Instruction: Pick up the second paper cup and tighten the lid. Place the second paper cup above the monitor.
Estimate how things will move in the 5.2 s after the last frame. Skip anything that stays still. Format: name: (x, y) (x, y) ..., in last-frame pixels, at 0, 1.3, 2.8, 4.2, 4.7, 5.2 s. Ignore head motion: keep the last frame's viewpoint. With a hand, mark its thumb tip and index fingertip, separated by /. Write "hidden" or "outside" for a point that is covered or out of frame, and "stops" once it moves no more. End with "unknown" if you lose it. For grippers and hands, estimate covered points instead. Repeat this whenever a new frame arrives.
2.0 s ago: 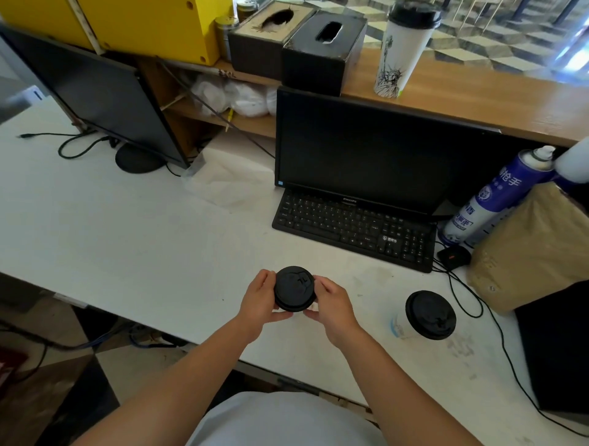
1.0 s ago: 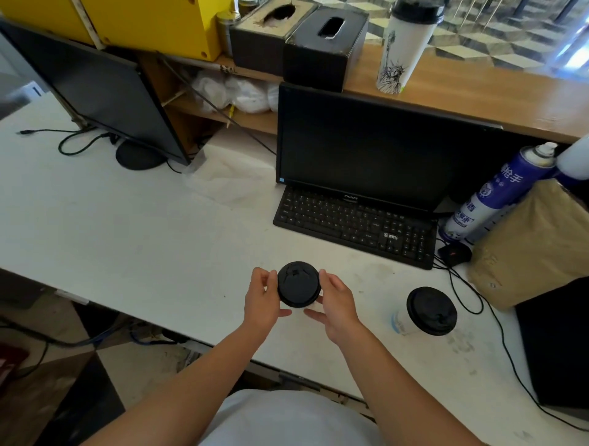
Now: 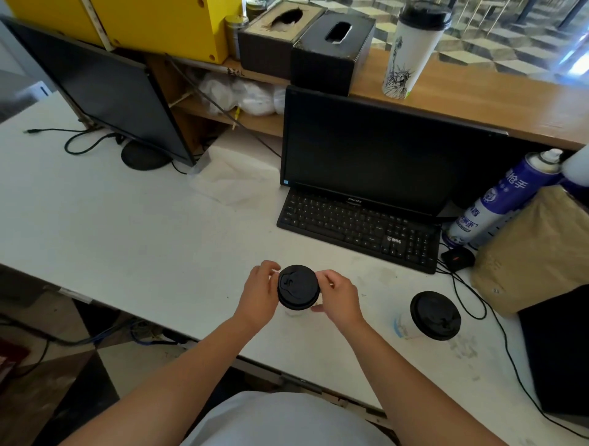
white paper cup with black lid: (298, 290) (319, 254) (319, 253) (426, 104) (482, 39) (476, 62)
left hand: (276, 274)/(280, 271) (283, 317)/(252, 283) (280, 343)/(251, 290) (417, 139)/(412, 88) (481, 74)/(466, 31) (469, 86)/(454, 63)
right hand: (319, 274)/(310, 279) (326, 274)/(305, 232) (311, 275)/(323, 232) (423, 125)/(442, 89) (483, 56)/(496, 29) (478, 81)/(481, 72)

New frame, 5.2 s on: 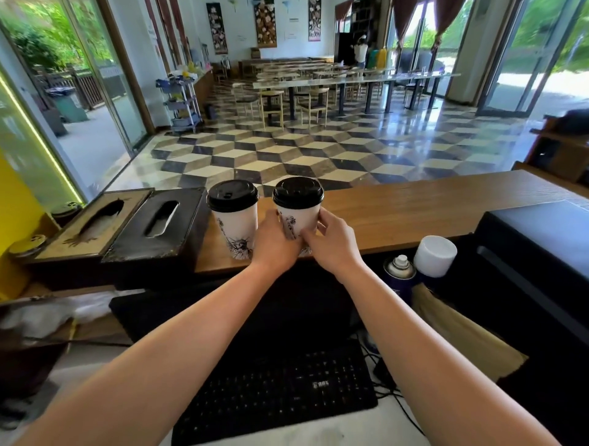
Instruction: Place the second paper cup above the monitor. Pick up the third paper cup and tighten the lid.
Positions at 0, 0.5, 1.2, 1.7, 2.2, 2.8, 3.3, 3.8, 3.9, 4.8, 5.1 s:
left hand: (303, 234)/(282, 216) (307, 234)/(283, 221) (310, 264)/(287, 241) (345, 410)/(335, 376) outside outside outside outside outside outside outside
right hand: (307, 231)/(307, 219) (309, 231)/(306, 224) (334, 258)/(338, 239) (377, 419)/(375, 384) outside outside outside outside outside outside outside

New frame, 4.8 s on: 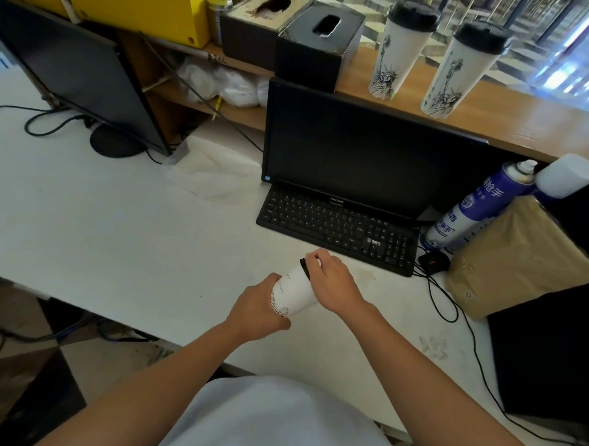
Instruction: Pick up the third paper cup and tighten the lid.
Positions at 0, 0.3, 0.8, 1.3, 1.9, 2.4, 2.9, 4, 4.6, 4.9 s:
white paper cup with black lid: (292, 292) (292, 297) (298, 274) (294, 287) (292, 274) (290, 287) (293, 289) (288, 284) (285, 287) (287, 290)
left hand: (292, 324)/(288, 288) (285, 333)/(294, 304) (292, 303)/(289, 267) (287, 323)/(305, 296) (276, 283)/(290, 261) (272, 266)/(287, 267) (272, 268)/(283, 271) (265, 267)/(267, 272) (262, 266)/(262, 276) (265, 269)/(265, 283)
right hand: (309, 255)/(308, 262) (304, 256)/(303, 263) (322, 236)/(316, 245) (310, 243)/(303, 245) (313, 261)/(307, 256) (311, 273)/(301, 276) (318, 273)/(305, 276) (312, 277)/(299, 277) (308, 285)/(297, 279) (310, 279)/(296, 281)

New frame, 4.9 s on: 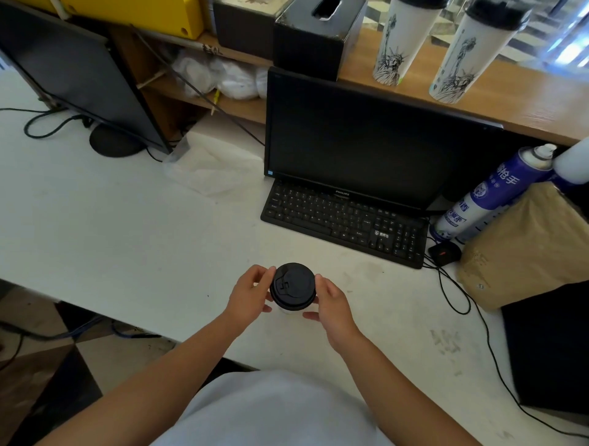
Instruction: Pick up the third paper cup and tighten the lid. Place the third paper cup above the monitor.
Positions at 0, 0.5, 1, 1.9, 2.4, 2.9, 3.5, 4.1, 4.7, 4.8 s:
white paper cup with black lid: (294, 288) (292, 287) (288, 295) (294, 296) (292, 291) (286, 294) (303, 290) (338, 242) (359, 224) (360, 226)
left hand: (271, 268)/(271, 281) (266, 266)/(280, 265) (272, 271)/(270, 284) (270, 282)/(278, 292) (269, 272)/(286, 267) (278, 263)/(290, 271) (290, 259)/(298, 268) (270, 342)/(252, 286) stops
right hand: (317, 276)/(303, 279) (315, 282)/(304, 283) (311, 279)/(300, 284) (315, 278)/(297, 282) (316, 274)/(307, 270) (306, 284)/(291, 279) (292, 309)/(301, 269) (358, 256)/(333, 216) (341, 240)/(336, 222) (339, 241)/(334, 224)

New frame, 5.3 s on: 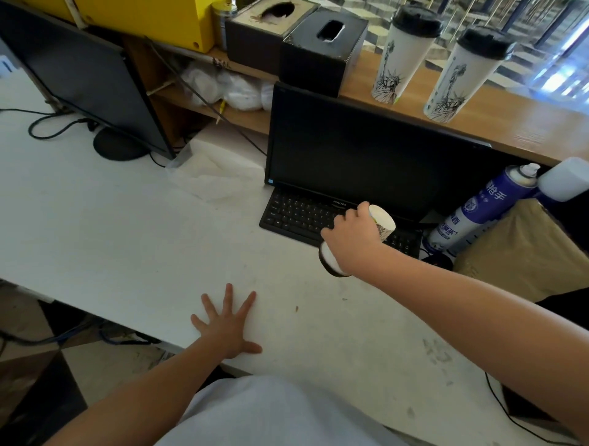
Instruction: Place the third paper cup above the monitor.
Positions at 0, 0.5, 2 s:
white paper cup with black lid: (359, 239) (333, 257) (565, 78)
left hand: (262, 348)/(251, 292) (268, 329)/(252, 284) (546, 104)/(547, 79)
right hand: (347, 250)/(335, 227) (319, 274)/(344, 239) (556, 97)/(567, 77)

